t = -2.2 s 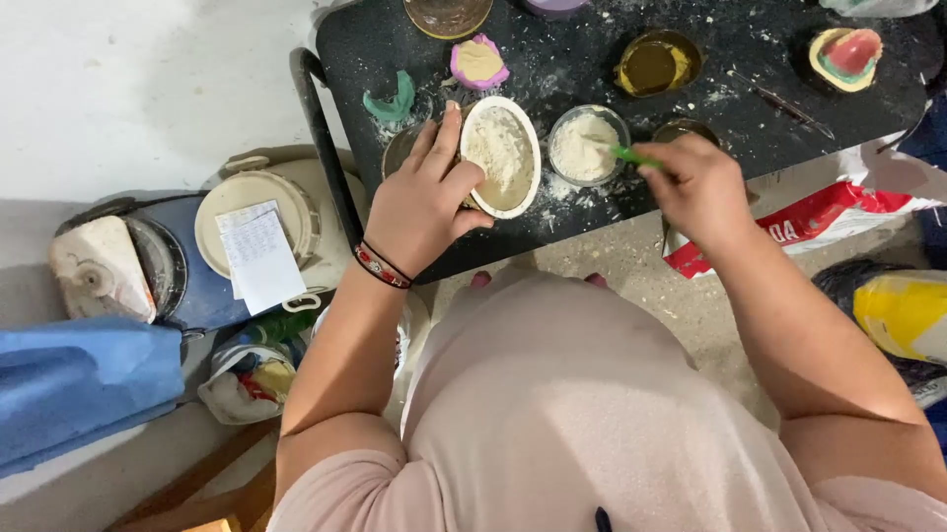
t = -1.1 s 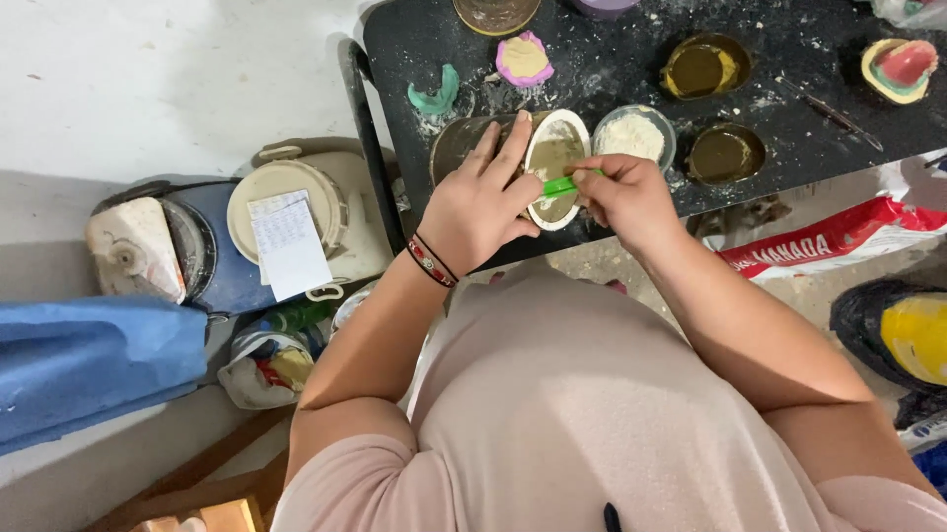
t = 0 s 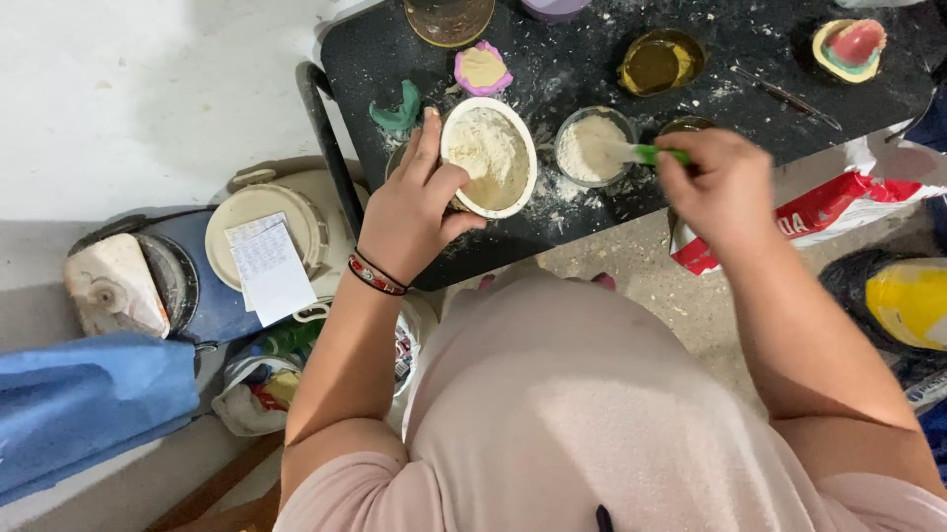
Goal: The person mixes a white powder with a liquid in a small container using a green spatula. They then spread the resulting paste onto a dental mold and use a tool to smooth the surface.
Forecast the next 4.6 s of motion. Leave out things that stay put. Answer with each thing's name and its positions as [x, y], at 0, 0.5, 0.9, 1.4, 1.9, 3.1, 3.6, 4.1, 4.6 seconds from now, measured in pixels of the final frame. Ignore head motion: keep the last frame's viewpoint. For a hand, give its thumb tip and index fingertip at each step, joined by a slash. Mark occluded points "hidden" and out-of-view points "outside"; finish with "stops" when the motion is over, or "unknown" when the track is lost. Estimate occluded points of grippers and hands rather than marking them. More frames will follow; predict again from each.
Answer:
tall white-rimmed powder jar: [471, 158] [318, 60] outside [340, 33] stops
green spatula: [645, 154] [635, 157] [595, 173] stops
purple bowl: [556, 6] [556, 6] [556, 6] outside [609, 58] [608, 89] [606, 85] [606, 74] outside
left hand: [477, 224]/[459, 190] [326, 134]/[297, 102] [334, 9]/[305, 8] [397, 75]/[315, 40] [525, 167]/[520, 143] [527, 193]/[518, 160] [529, 196]/[520, 163] [528, 194]/[516, 161] [510, 213]/[496, 186]
right hand: [666, 150]/[659, 147] [637, 136]/[626, 143] [623, 89]/[609, 100] [567, 30]/[577, 18] [640, 117]/[645, 90] [645, 133]/[646, 122] [641, 128]/[644, 119] [643, 124]/[649, 110] [573, 17]/[583, 7]

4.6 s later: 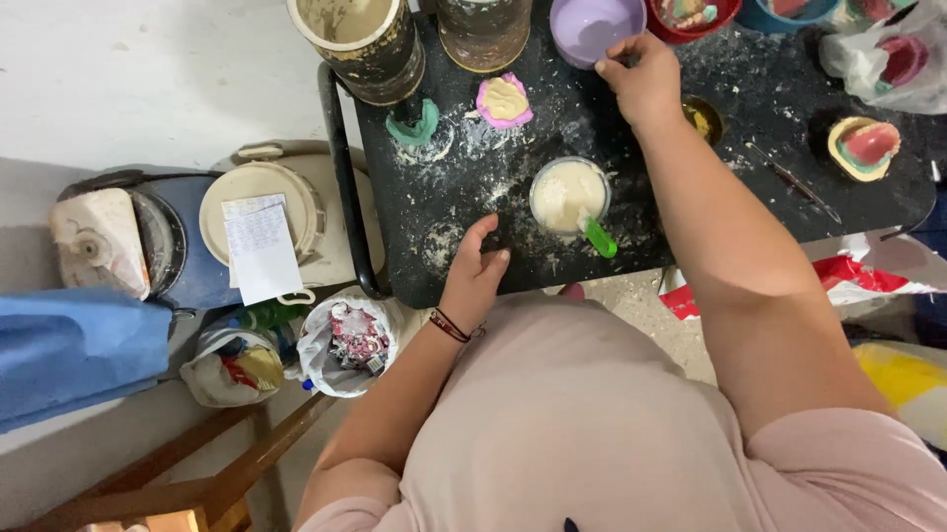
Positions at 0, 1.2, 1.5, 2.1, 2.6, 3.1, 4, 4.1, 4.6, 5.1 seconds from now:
green spatula: [593, 231] [616, 217] [595, 208] [599, 194] [598, 194] [596, 202] [600, 220] stops
purple bowl: [598, 24] [581, 58] [581, 58] [581, 58] [581, 58] [581, 58] [581, 58] [581, 58] [588, 24] [626, 122]
left hand: [504, 249]/[495, 218] [568, 244]/[567, 161] [569, 241]/[569, 159] [569, 233]/[566, 167] [572, 229]/[566, 176] [572, 233]/[568, 165] [567, 235]/[561, 153] [565, 237]/[551, 149] [525, 268]/[505, 206] [536, 266]/[527, 205]
right hand: [601, 63]/[612, 56] [600, 229]/[595, 217] [581, 214]/[569, 207] [583, 200]/[574, 193] [574, 203]/[572, 195] [577, 213]/[571, 204] [610, 231]/[582, 195] [635, 196]/[615, 156] [595, 67]/[605, 61] [656, 167]/[661, 154]

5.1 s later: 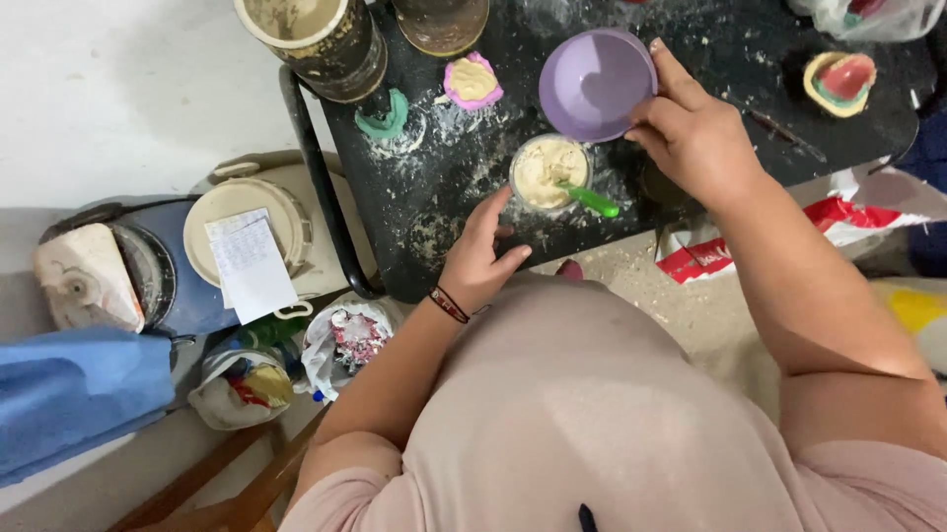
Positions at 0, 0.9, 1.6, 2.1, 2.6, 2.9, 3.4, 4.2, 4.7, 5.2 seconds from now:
green spatula: [583, 195] [583, 195] [583, 195] [598, 173] [581, 188] [595, 154] [597, 156] [566, 168] [566, 170] [571, 183]
purple bowl: [596, 86] [574, 110] [554, 5] [549, 21] stops
left hand: [526, 246]/[509, 185] [524, 248]/[510, 190] [515, 242]/[491, 191] [559, 216]/[537, 131] [558, 210]/[536, 130] [551, 219]/[536, 131] [552, 218]/[536, 133] [561, 208]/[539, 133] stops
right hand: [634, 130]/[637, 115] [628, 140]/[618, 138] [572, 41]/[575, 9] [580, 180]/[569, 163] [571, 199]/[556, 194] [582, 170]/[574, 158] [580, 169]/[577, 162] [543, 182]/[534, 173] [541, 187]/[540, 178] [551, 194]/[545, 184]

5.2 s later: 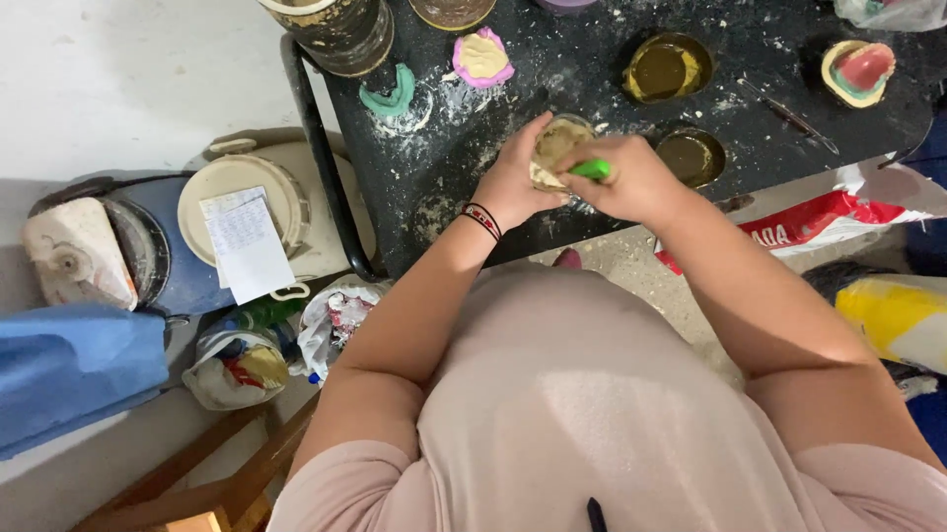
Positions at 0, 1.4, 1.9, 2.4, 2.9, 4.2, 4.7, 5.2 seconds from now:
red bowl with dental model: hidden outside [662, 97] [644, 126] [644, 126] [686, 50] outside outside
left hand: [569, 194]/[550, 115] [539, 248]/[513, 176] [544, 241]/[522, 176] [543, 252]/[526, 189] [545, 256]/[527, 192] [539, 252]/[522, 190] [517, 261]/[484, 205] [544, 218]/[518, 158]
right hand: [562, 180]/[556, 170] [690, 2]/outside [652, 163]/[678, 139] [656, 180]/[677, 172] [657, 177]/[678, 171] [689, 108]/[710, 104] outside [665, 108]/[679, 73]

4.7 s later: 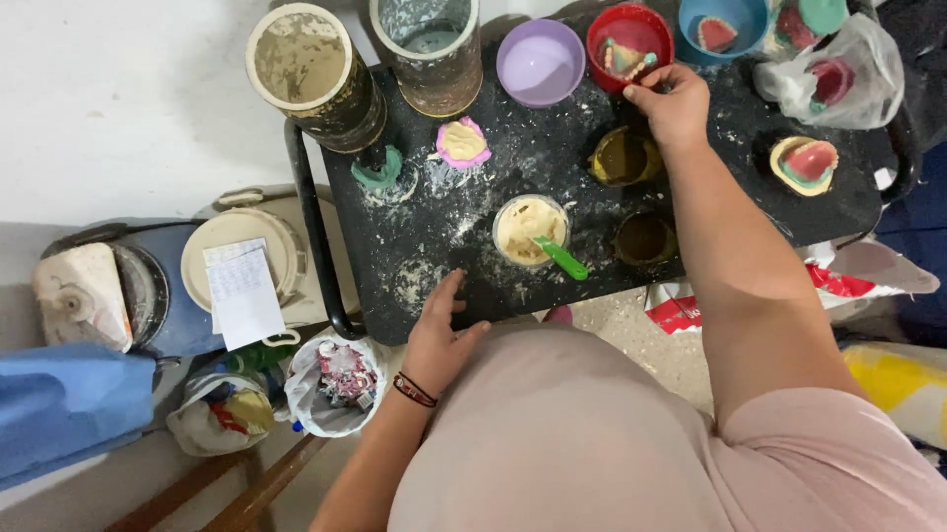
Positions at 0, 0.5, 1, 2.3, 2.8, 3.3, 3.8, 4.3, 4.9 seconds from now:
green spatula: [559, 256] [559, 256] [569, 230] [574, 238] [579, 210] [566, 201] [552, 191] [536, 223] [583, 227]
small clear mixing cup: [530, 231] [530, 231] [534, 229] [535, 226] [533, 221] [544, 241] [530, 227] [523, 221] [551, 225]
red bowl with dental model: [629, 49] [625, 71] stops
left hand: [487, 324]/[459, 270] [513, 285]/[491, 229] [542, 270]/[520, 188] [536, 271]/[519, 193] [530, 263]/[501, 184] [490, 205]/[547, 192] [497, 199]/[532, 180] [482, 196]/[522, 189] [506, 207]/[537, 182]
right hand: [628, 90]/[645, 88] [627, 188]/[637, 160] [559, 232]/[552, 217] [560, 245]/[556, 237] [575, 199]/[579, 198] [524, 203]/[541, 214] [607, 184]/[594, 181] [552, 211]/[569, 216] [632, 233]/[630, 238]

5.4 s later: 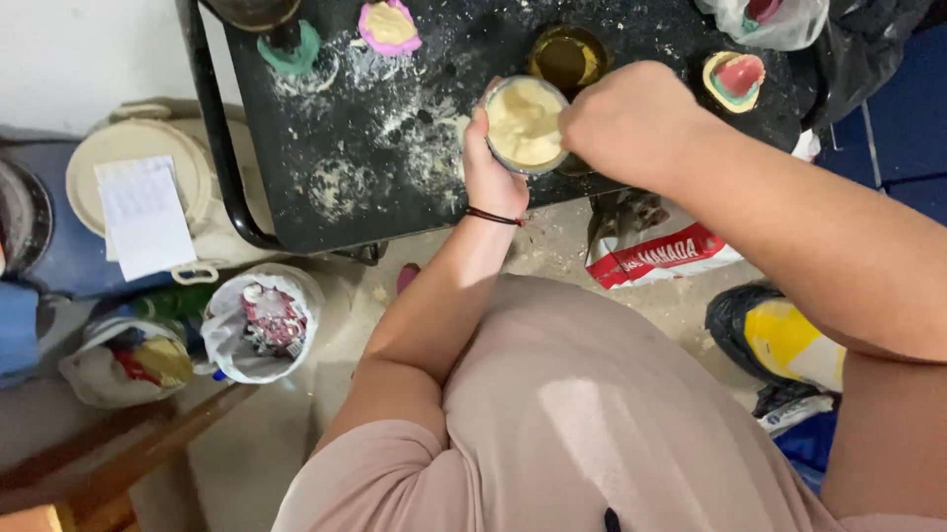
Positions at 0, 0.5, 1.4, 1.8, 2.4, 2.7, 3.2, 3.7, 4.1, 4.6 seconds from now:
green spatula: hidden hidden [532, 74] [563, 98] [575, 104] [626, 76] [545, 63] [561, 68] [543, 60] [533, 100]
small clear mixing cup: [527, 124] [530, 121] [487, 96] [502, 97] [518, 91] [511, 96] [538, 113] [516, 82] [523, 89] [510, 83]
left hand: [479, 112]/[499, 86] [482, 109]/[516, 90] [432, 69]/[471, 53] [443, 52]/[490, 42] [460, 64]/[498, 39] [454, 69]/[493, 49] [511, 90]/[523, 61] [476, 66]/[489, 53] [479, 77]/[499, 44] [462, 69]/[483, 40]
right hand: [606, 133]/[606, 143] [572, 110]/[590, 114] [550, 70]/[559, 61] [605, 104]/[577, 98] [596, 98]/[594, 118] [655, 77]/[649, 79] [591, 28]/[573, 32] [584, 75]/[614, 78] [549, 66]/[588, 60] [587, 105]/[582, 107]

